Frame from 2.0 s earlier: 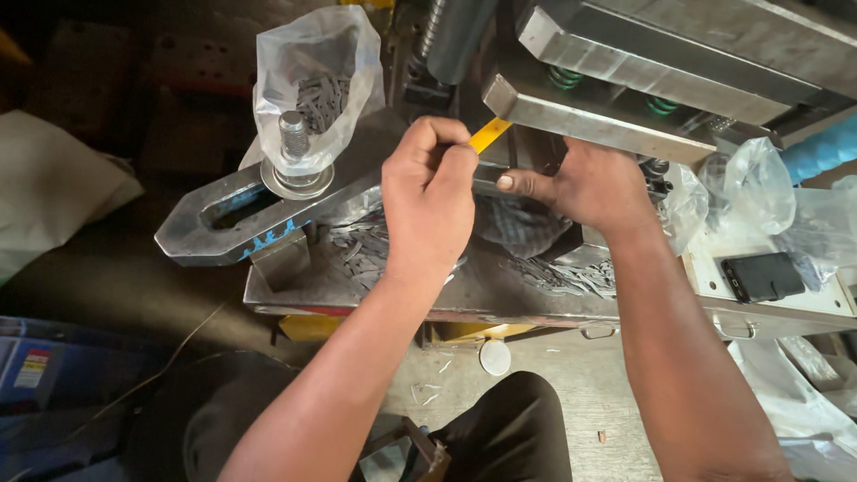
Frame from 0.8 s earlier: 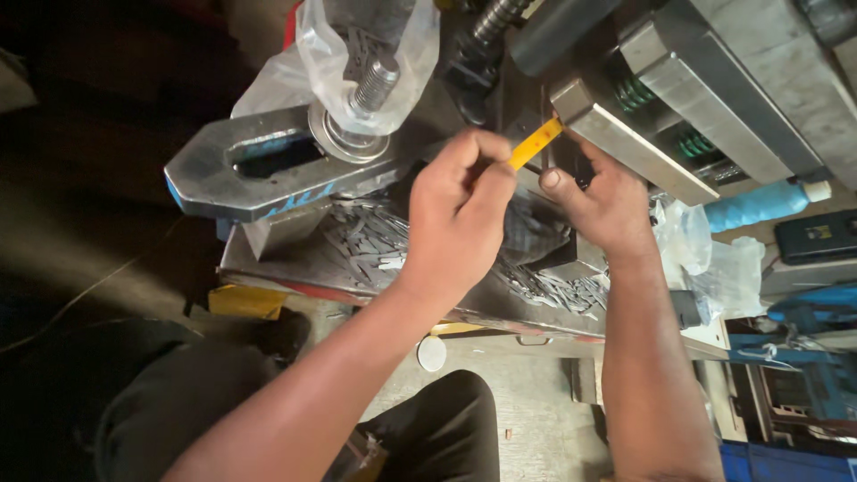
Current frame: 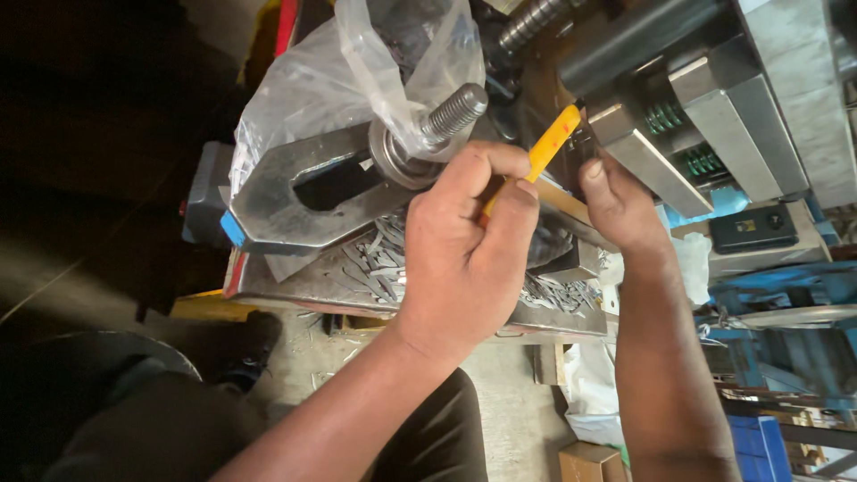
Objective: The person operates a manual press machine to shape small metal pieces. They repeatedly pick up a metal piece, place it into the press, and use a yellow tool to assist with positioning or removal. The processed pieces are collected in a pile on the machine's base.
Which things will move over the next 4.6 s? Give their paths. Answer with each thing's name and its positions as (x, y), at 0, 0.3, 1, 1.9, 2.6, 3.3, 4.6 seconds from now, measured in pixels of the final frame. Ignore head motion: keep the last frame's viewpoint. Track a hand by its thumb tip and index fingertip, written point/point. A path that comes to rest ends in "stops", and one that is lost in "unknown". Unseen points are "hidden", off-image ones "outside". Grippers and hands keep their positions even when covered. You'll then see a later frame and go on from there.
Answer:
yellow flat tool: (546, 147) (547, 149) (544, 152) (558, 164) (541, 164) (429, 260) (467, 239)
left hand: (523, 185)/(530, 183) (522, 186)/(528, 181) (519, 189)/(527, 183) (523, 205)/(525, 202) (499, 204)/(499, 200) (377, 307)/(377, 302) (422, 280)/(424, 274)
right hand: (590, 161)/(581, 123) (576, 174)/(587, 117) (540, 200)/(584, 127) (528, 217)/(584, 132) (533, 242)/(576, 193) (496, 328)/(502, 310) (559, 217)/(616, 173)

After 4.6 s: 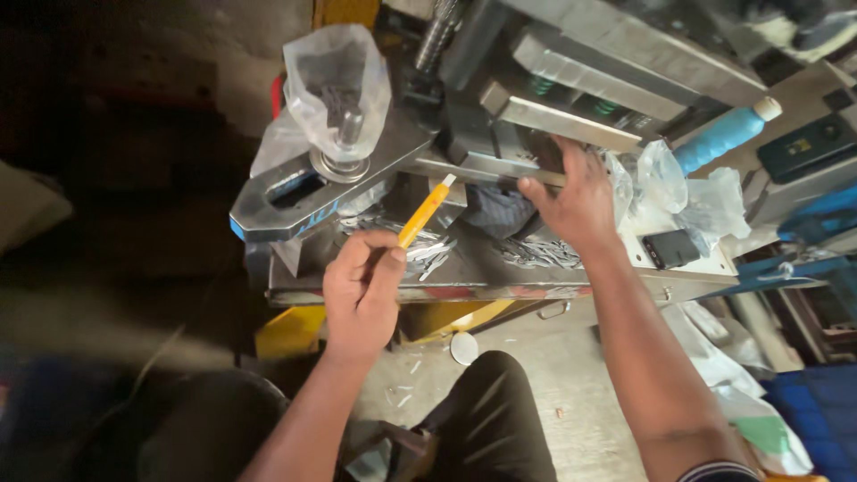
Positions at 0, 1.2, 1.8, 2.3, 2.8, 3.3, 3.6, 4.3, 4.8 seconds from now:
yellow flat tool: (424, 213) (399, 226) (394, 224) (448, 150) (444, 147) (445, 176) (472, 143) (466, 139) (464, 148)
left hand: (399, 251)/(399, 247) (369, 263)/(370, 258) (366, 265)/(367, 263) (416, 173)/(418, 172) (422, 155)/(420, 150) (417, 201)/(414, 194) (447, 155)/(450, 151) (437, 147)/(443, 142) (436, 163)/(434, 158)
right hand: (523, 183)/(558, 133) (419, 459)/(416, 437) (442, 384)/(441, 378) (484, 282)/(486, 274) stops

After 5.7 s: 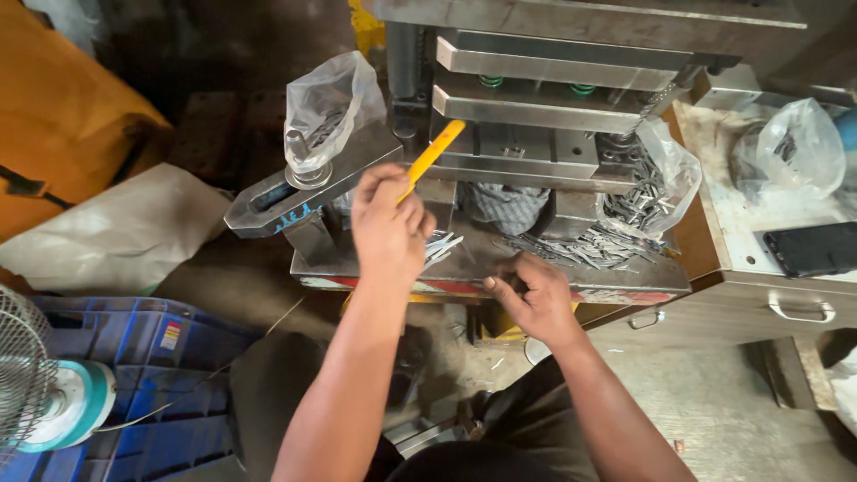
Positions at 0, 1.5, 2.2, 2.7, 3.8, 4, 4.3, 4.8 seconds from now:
yellow flat tool: (433, 154) (383, 226) (379, 222) (374, 217) (369, 229) stops
small thin metal strip: hidden hidden hidden (315, 90) (453, 131) (475, 138) (458, 128) (455, 131)
left hand: (404, 178)/(400, 174) (349, 263)/(347, 263) (347, 259)/(347, 262) (350, 255)/(346, 258) (337, 266)/(335, 263) stops
right hand: (487, 281)/(498, 271) (491, 166)/(518, 107) (456, 176)/(455, 120) (342, 93)/(324, 86) (495, 160)/(493, 153) (495, 148)/(496, 141) (471, 149)/(470, 144) (464, 162)/(469, 133)

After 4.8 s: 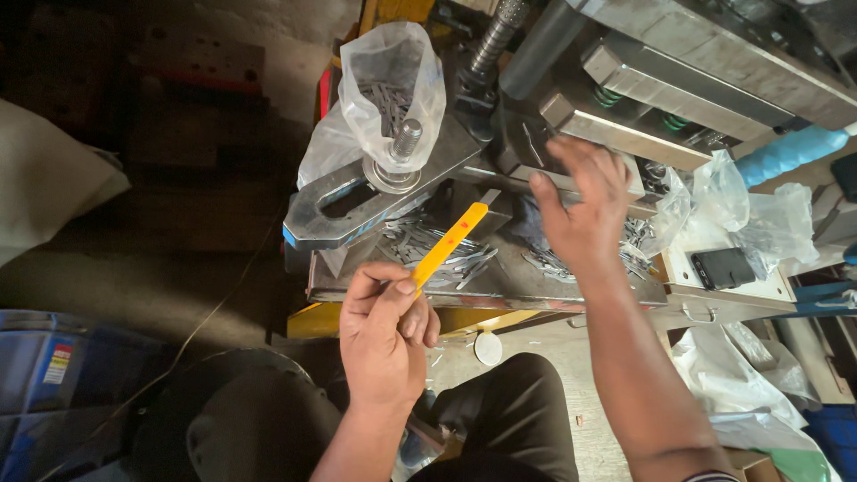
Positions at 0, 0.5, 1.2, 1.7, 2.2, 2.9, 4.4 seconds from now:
right hand: (534, 176)/(550, 148) (519, 178)/(551, 111) (538, 184)/(567, 131) (505, 307)/(515, 277) (516, 307)/(518, 283) (517, 287)/(522, 275) (546, 166)/(570, 123)

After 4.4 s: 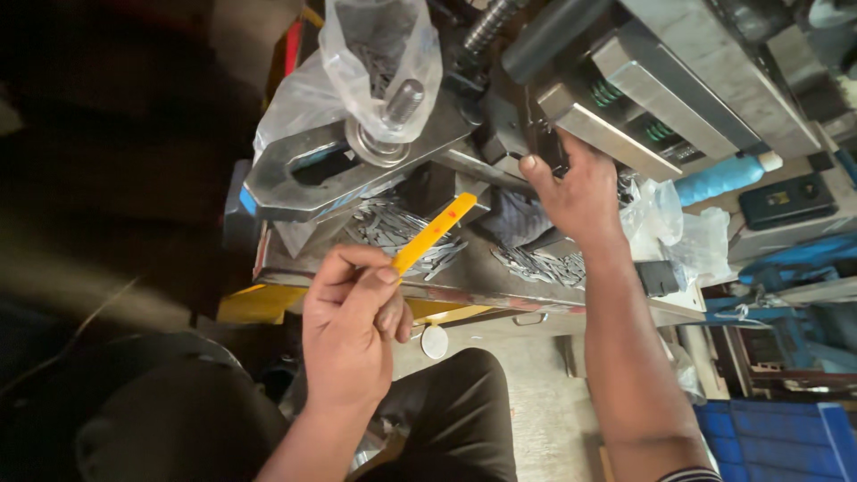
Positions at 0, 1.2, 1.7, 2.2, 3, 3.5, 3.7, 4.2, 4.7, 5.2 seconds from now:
yellow flat tool: (433, 233) (434, 233) (419, 229) (522, 135) (529, 125) (531, 119) (527, 128) (508, 139) stops
left hand: (384, 274)/(383, 276) (388, 274)/(387, 270) (374, 270)/(370, 267) (497, 139)/(500, 139) (513, 127)/(516, 128) (514, 129)/(516, 132) (507, 137)/(509, 140) (475, 168)/(476, 169) (477, 167)/(478, 163) (470, 170)/(471, 169)
right hand: (524, 160)/(551, 120) (534, 162)/(556, 124) (514, 177)/(553, 110) (499, 188)/(535, 117) (510, 177)/(548, 113) (521, 172)/(551, 115) (511, 190)/(558, 117) (520, 196)/(562, 153) (518, 208)/(553, 151) (519, 202)/(565, 148)

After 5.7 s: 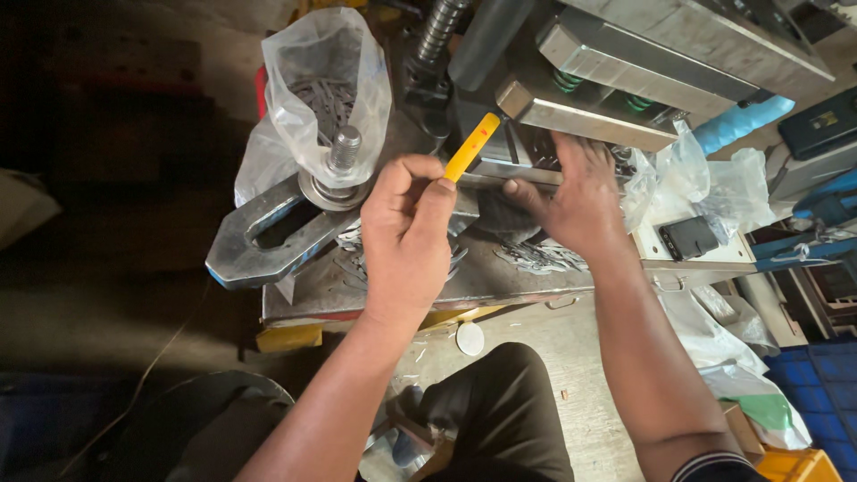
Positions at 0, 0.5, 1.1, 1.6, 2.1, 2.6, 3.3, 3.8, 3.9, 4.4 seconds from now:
small thin metal strip: hidden hidden hidden hidden (516, 143) (514, 122) (511, 93) stops
right hand: (505, 188)/(554, 120) (511, 199)/(549, 126) (517, 191)/(553, 120) (506, 189)/(530, 139) (525, 175)/(537, 166) (528, 173)/(541, 136) (507, 147)/(526, 95) (517, 165)/(536, 105) (521, 156)/(549, 98) (526, 136)/(534, 104)

